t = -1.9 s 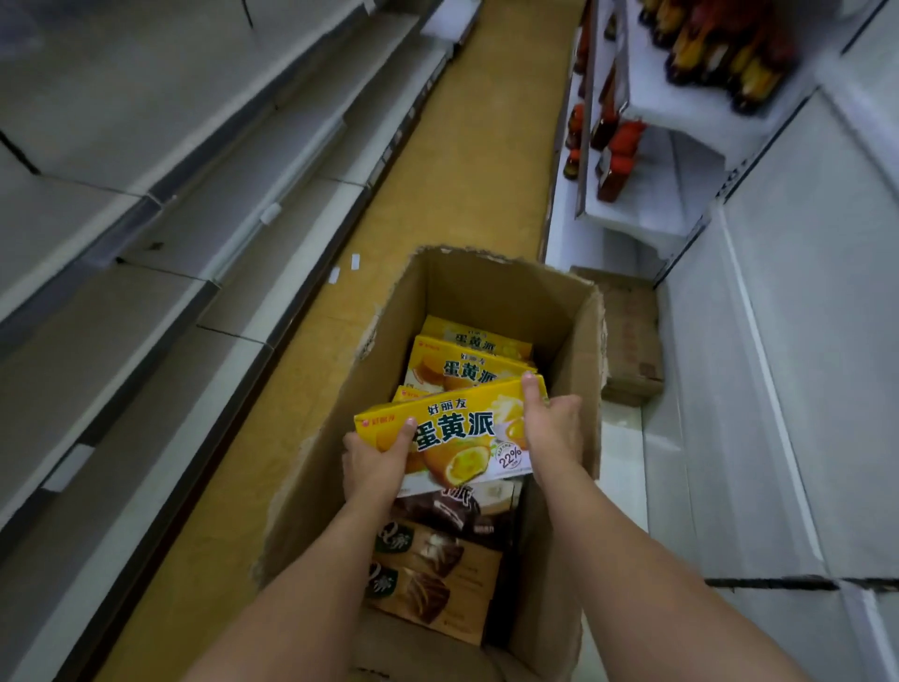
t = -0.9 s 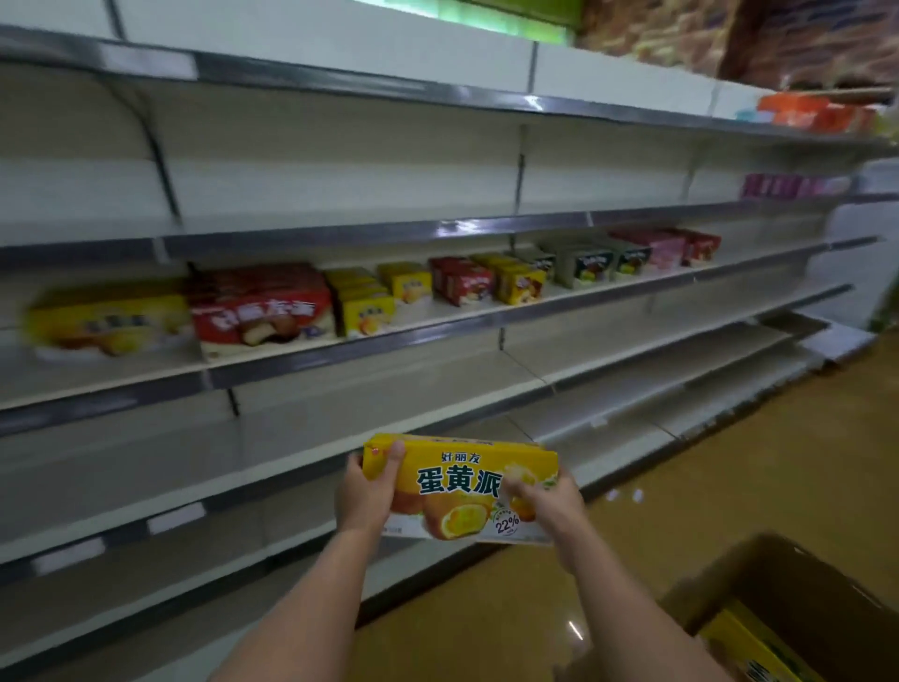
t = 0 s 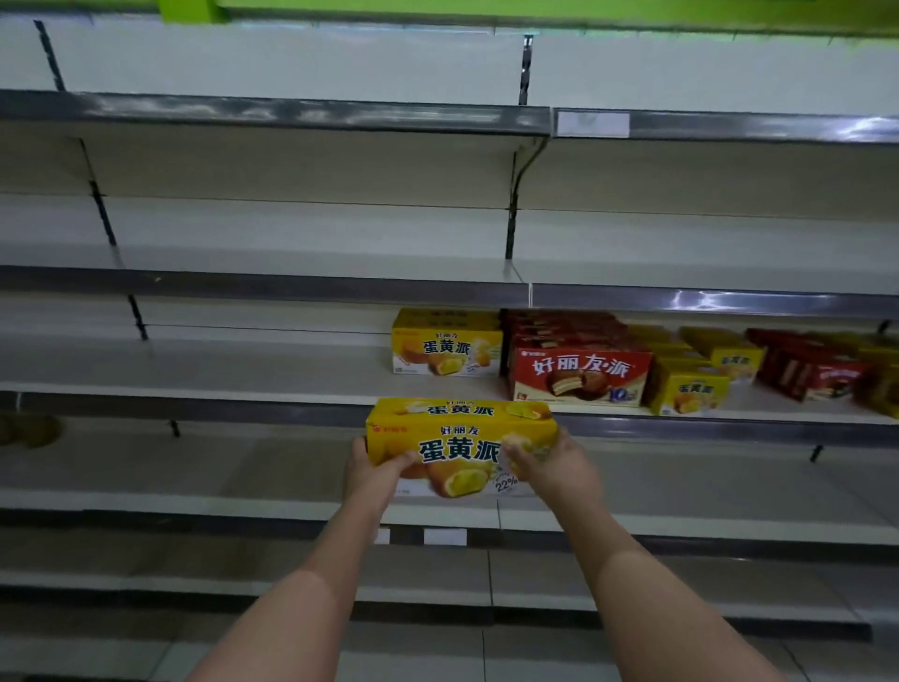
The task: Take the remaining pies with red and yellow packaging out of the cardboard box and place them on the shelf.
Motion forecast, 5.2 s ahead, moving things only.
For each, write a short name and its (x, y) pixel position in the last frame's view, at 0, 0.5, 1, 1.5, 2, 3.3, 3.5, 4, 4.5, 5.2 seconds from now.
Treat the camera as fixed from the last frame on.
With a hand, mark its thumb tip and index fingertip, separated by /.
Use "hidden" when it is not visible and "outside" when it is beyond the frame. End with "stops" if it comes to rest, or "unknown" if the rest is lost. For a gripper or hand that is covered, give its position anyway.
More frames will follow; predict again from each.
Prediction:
yellow egg-yolk pie box: (461, 453) (442, 376) (440, 374) (442, 366) (440, 362) hidden hidden hidden hidden hidden
left hand: (416, 454)/(391, 443) (407, 376)/(393, 370) (414, 377)/(402, 372) (416, 371)/(388, 358) (413, 362)/(402, 360) outside outside outside outside outside
right hand: (504, 440)/(540, 441) (479, 363)/(506, 368) (470, 370)/(504, 368) (467, 358)/(504, 362) (476, 375)/(503, 381) unknown

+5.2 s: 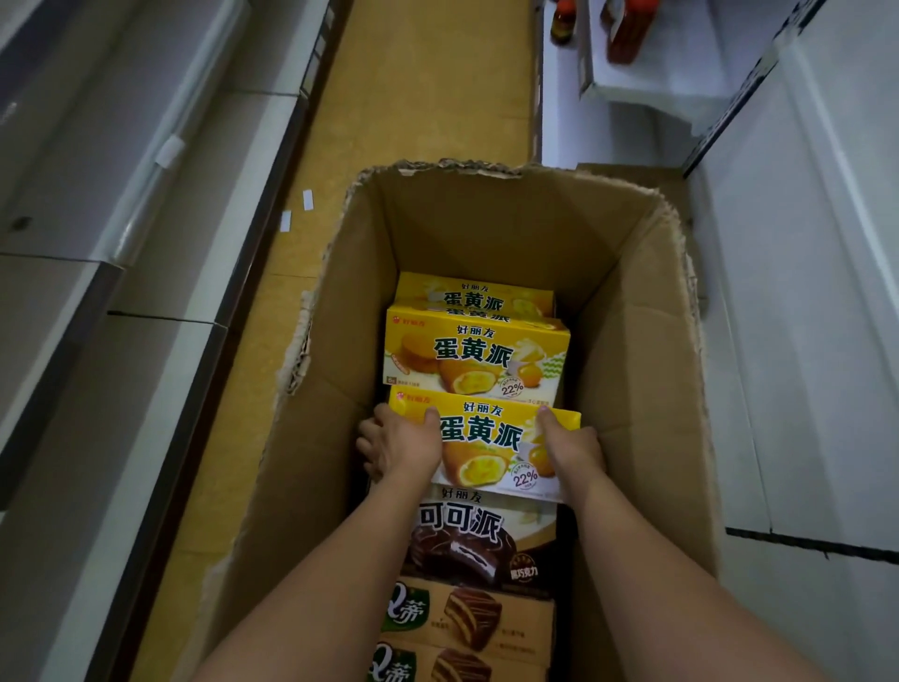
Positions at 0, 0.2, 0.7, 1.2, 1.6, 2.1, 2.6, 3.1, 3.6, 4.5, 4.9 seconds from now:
yellow egg-yolk pie box: (482, 443) (477, 434) (483, 394) outside hidden hidden hidden hidden hidden hidden hidden
left hand: (428, 406)/(381, 409) (418, 386)/(368, 396) (290, 293)/(291, 346) unknown
right hand: (539, 404)/(565, 433) (536, 375)/(568, 419) (641, 245)/(607, 310) unknown

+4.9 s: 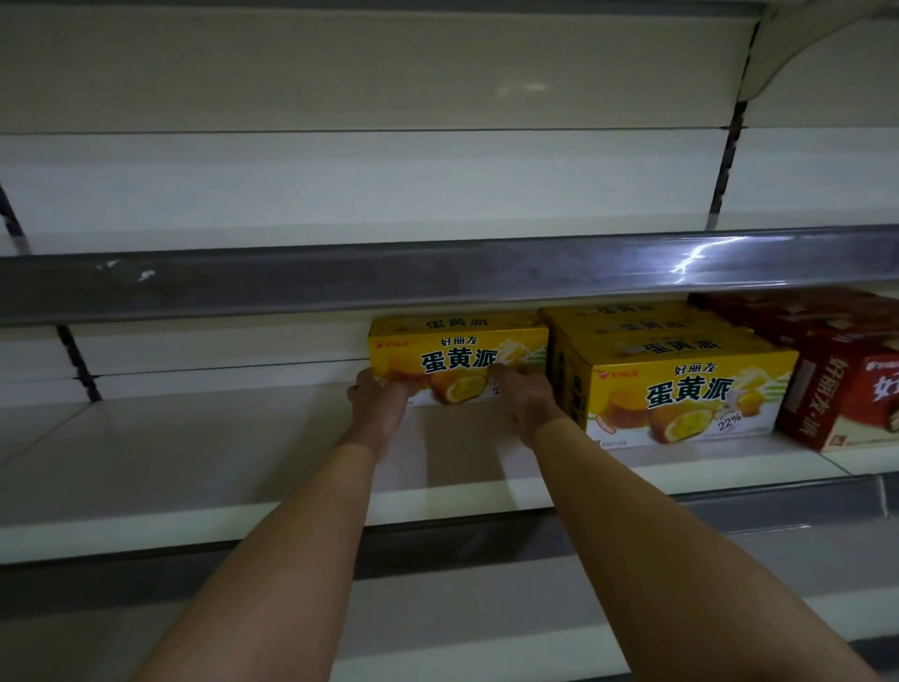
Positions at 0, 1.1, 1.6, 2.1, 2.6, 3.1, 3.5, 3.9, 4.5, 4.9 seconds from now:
left hand: (416, 384)/(382, 370) (430, 443)/(402, 430) outside unknown
right hand: (483, 365)/(494, 369) (581, 472)/(620, 444) outside unknown

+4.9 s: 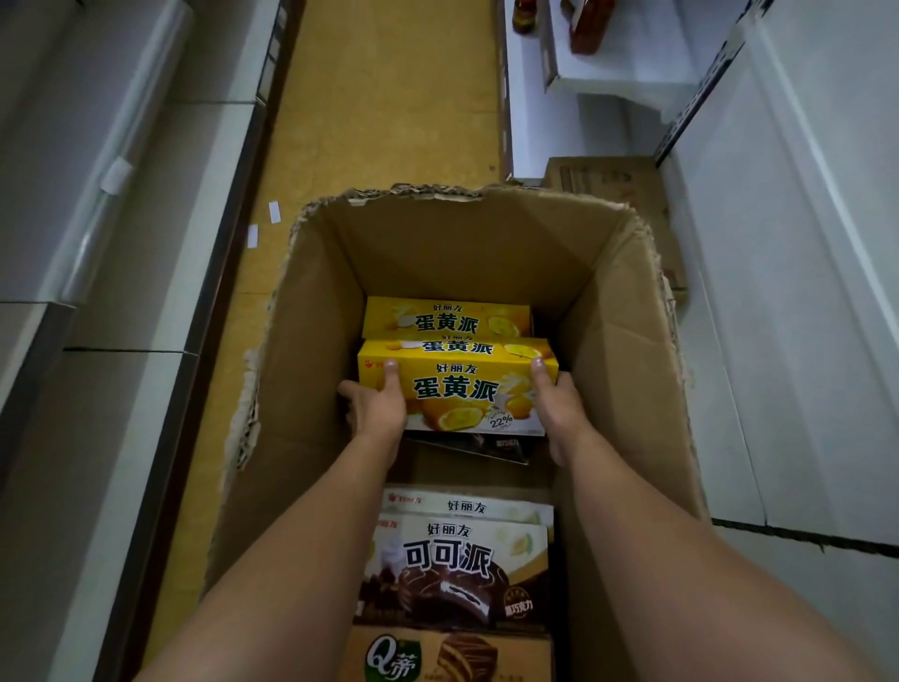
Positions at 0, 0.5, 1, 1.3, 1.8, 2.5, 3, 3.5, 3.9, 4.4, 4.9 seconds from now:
yellow egg-yolk pie box: (457, 392) (465, 407) (196, 575) hidden hidden hidden hidden hidden hidden hidden hidden
left hand: (386, 360)/(352, 381) (366, 357)/(330, 383) outside unknown
right hand: (535, 363)/(535, 375) (591, 346)/(581, 366) (442, 352)/(459, 422) unknown

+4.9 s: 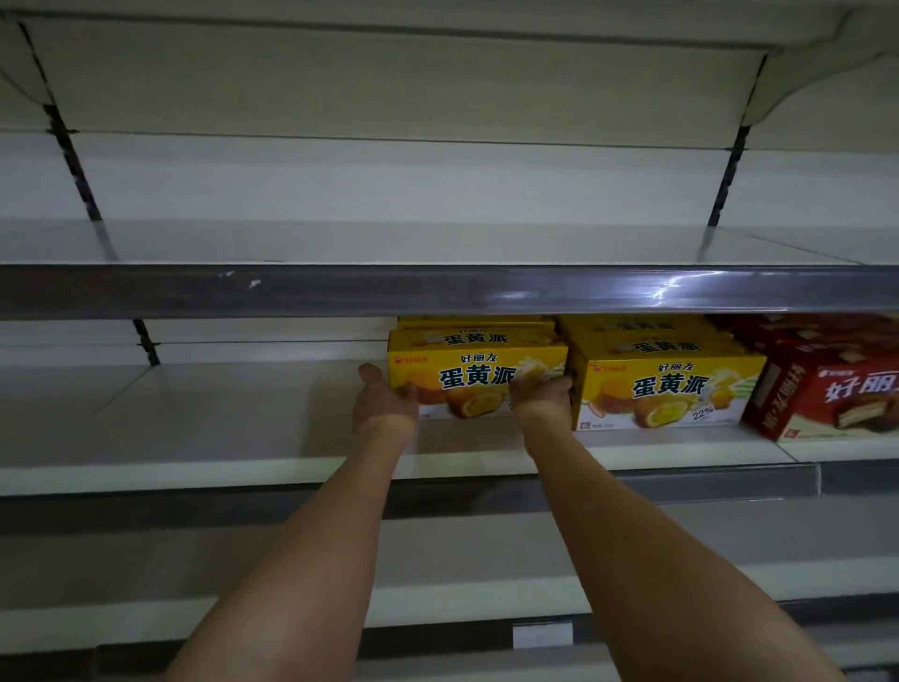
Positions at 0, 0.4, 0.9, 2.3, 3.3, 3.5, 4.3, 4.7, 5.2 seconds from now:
left hand: (407, 384)/(379, 371) (418, 377)/(404, 375) (430, 376)/(417, 379) outside unknown
right hand: (518, 375)/(559, 379) (510, 375)/(535, 372) (506, 381)/(526, 372) unknown

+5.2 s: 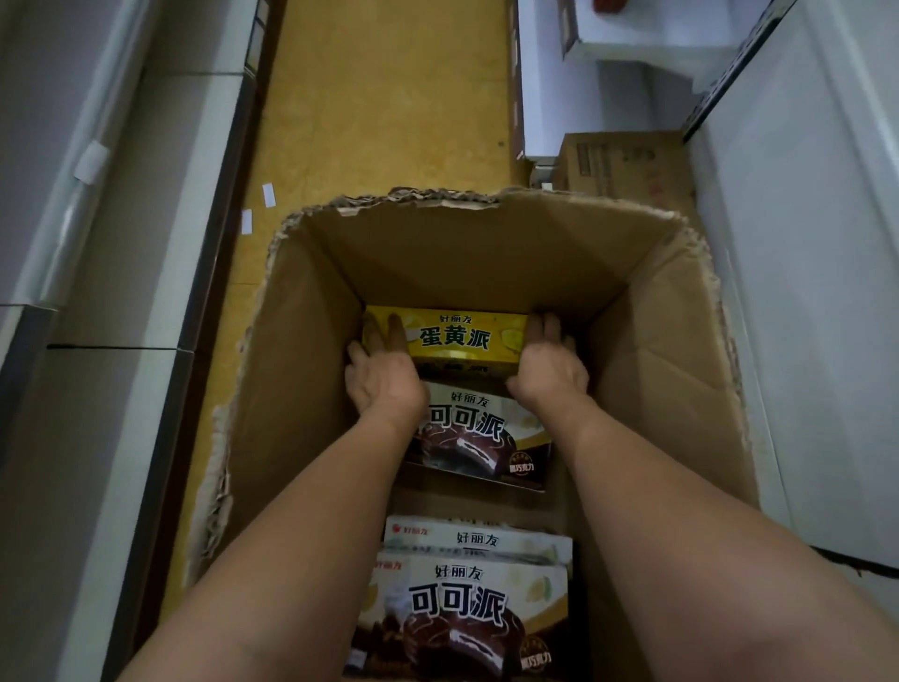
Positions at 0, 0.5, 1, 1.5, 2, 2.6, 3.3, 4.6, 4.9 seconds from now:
yellow egg-yolk pie box: (454, 342) (450, 358) (458, 365) (366, 527) hidden hidden hidden hidden hidden
left hand: (420, 381)/(391, 310) (411, 379)/(394, 305) (448, 419)/(435, 303) (401, 566)/(404, 394) unknown
right hand: (512, 379)/(533, 316) (513, 396)/(524, 330) (519, 419)/(546, 334) (545, 652)/(661, 296) unknown

